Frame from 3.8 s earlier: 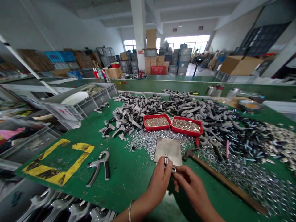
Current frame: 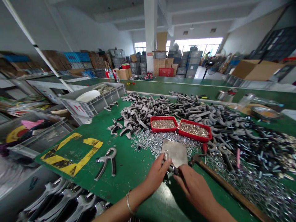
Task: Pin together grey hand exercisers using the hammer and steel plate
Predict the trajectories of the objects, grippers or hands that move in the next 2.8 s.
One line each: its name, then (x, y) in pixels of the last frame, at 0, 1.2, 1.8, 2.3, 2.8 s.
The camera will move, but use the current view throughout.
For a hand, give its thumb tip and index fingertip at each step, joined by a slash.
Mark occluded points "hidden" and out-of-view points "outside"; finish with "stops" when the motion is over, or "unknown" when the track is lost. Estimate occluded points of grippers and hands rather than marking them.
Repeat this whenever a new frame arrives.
wooden-handled hammer: (224, 184) (224, 184) (224, 184) (212, 166) (207, 160)
grey and black exerciser handle with spring: (170, 168) (181, 162) (172, 150) stops
left hand: (169, 159)/(170, 163) (182, 156)/(182, 156) (193, 129)/(192, 127) (187, 126)/(190, 126) (173, 146)/(173, 147)
right hand: (173, 178)/(175, 179) (185, 163)/(181, 173) unknown

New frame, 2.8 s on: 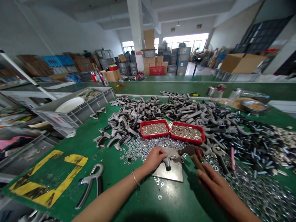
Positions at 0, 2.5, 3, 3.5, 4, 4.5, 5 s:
wooden-handled hammer: (202, 170) (194, 170) stops
grey and black exerciser handle with spring: (166, 160) hidden (185, 171) (180, 198) (179, 198) (178, 195) (162, 159)
grey and black hooked exerciser handle: hidden hidden (166, 96) (163, 195) (172, 181) (177, 176) (166, 167)
left hand: (166, 154)/(166, 156) (170, 113)/(169, 110) (168, 101)/(165, 100) (172, 169)/(173, 177) (173, 188)/(175, 184) (176, 180)/(177, 172) (176, 134)/(175, 135)

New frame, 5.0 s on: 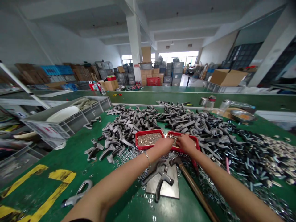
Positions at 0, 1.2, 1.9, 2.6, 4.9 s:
wooden-handled hammer: (192, 185) (192, 185) (192, 185) (193, 179) hidden
grey and black exerciser handle with spring: (157, 173) (164, 178) (165, 179) (164, 180) (155, 190)
grey and black hooked exerciser handle: (161, 182) (160, 185) (159, 189) (157, 168) (165, 189)
red-handled screwdriver: (195, 166) (195, 166) (195, 166) (195, 166) (172, 165)
left hand: (170, 145)/(170, 146) (159, 168)/(159, 171) (163, 168)/(163, 170) (164, 185)/(164, 173) (160, 205)/(157, 187)
right hand: (178, 141)/(178, 144) (171, 159)/(171, 161) (167, 162)/(167, 166) (182, 174)/(182, 175) (166, 166)/(167, 168)

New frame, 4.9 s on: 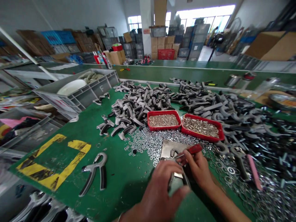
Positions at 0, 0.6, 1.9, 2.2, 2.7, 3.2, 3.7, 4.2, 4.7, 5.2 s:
wooden-handled hammer: hidden hidden (212, 177) (212, 177) (212, 177) (212, 177) (212, 177) (216, 184) (212, 178) (210, 173)
grey and black exerciser handle with spring: (172, 173) (170, 163) (171, 166) (173, 168) (173, 171) (171, 168) stops
red-handled screwdriver: (191, 151) (182, 148) hidden hidden hidden (190, 142) stops
left hand: (178, 188)/(175, 171) (175, 173)/(172, 158) (163, 124)/(162, 125) (175, 158)/(172, 159) (180, 166)/(176, 165) (163, 127)/(164, 127) (159, 119)/(159, 120) (157, 143)/(158, 142) (162, 155)/(163, 157) (174, 148)/(175, 151)
right hand: (186, 151)/(186, 153) (177, 150)/(180, 153) (167, 122)/(167, 121) (168, 121)/(170, 119) (168, 117)/(169, 115) (184, 158)/(185, 161) (178, 162)/(177, 162) (203, 180)/(205, 173) (208, 182)/(206, 185) (206, 172)/(205, 180)

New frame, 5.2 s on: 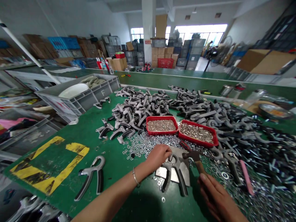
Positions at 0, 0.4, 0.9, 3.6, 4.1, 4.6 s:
wooden-handled hammer: (203, 176) (202, 176) (203, 174) (207, 189) stops
grey and black exerciser handle with spring: (167, 171) (168, 171) (168, 172) (89, 180) stops
grey and black hooked exerciser handle: (180, 176) (180, 176) (180, 177) (105, 170) stops
grey and black exerciser handle: hidden hidden hidden (133, 216) (143, 197) (151, 183)
left hand: (170, 152)/(171, 155) (172, 151)/(172, 154) (172, 156)/(170, 149) (141, 207)/(143, 203) unknown

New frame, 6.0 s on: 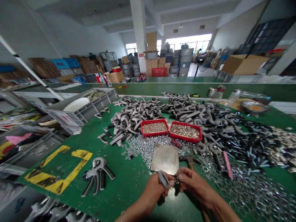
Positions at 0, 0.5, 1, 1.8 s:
grey and black exerciser handle: (163, 180) (164, 166) stops
small metal spring with screw: (177, 177) (177, 168) (170, 179) (164, 158)
left hand: (174, 183)/(173, 180) (167, 171)/(166, 161) unknown
right hand: (178, 176)/(178, 178) (178, 168)/(178, 166) (173, 176)/(172, 177) (191, 169)/(188, 166)

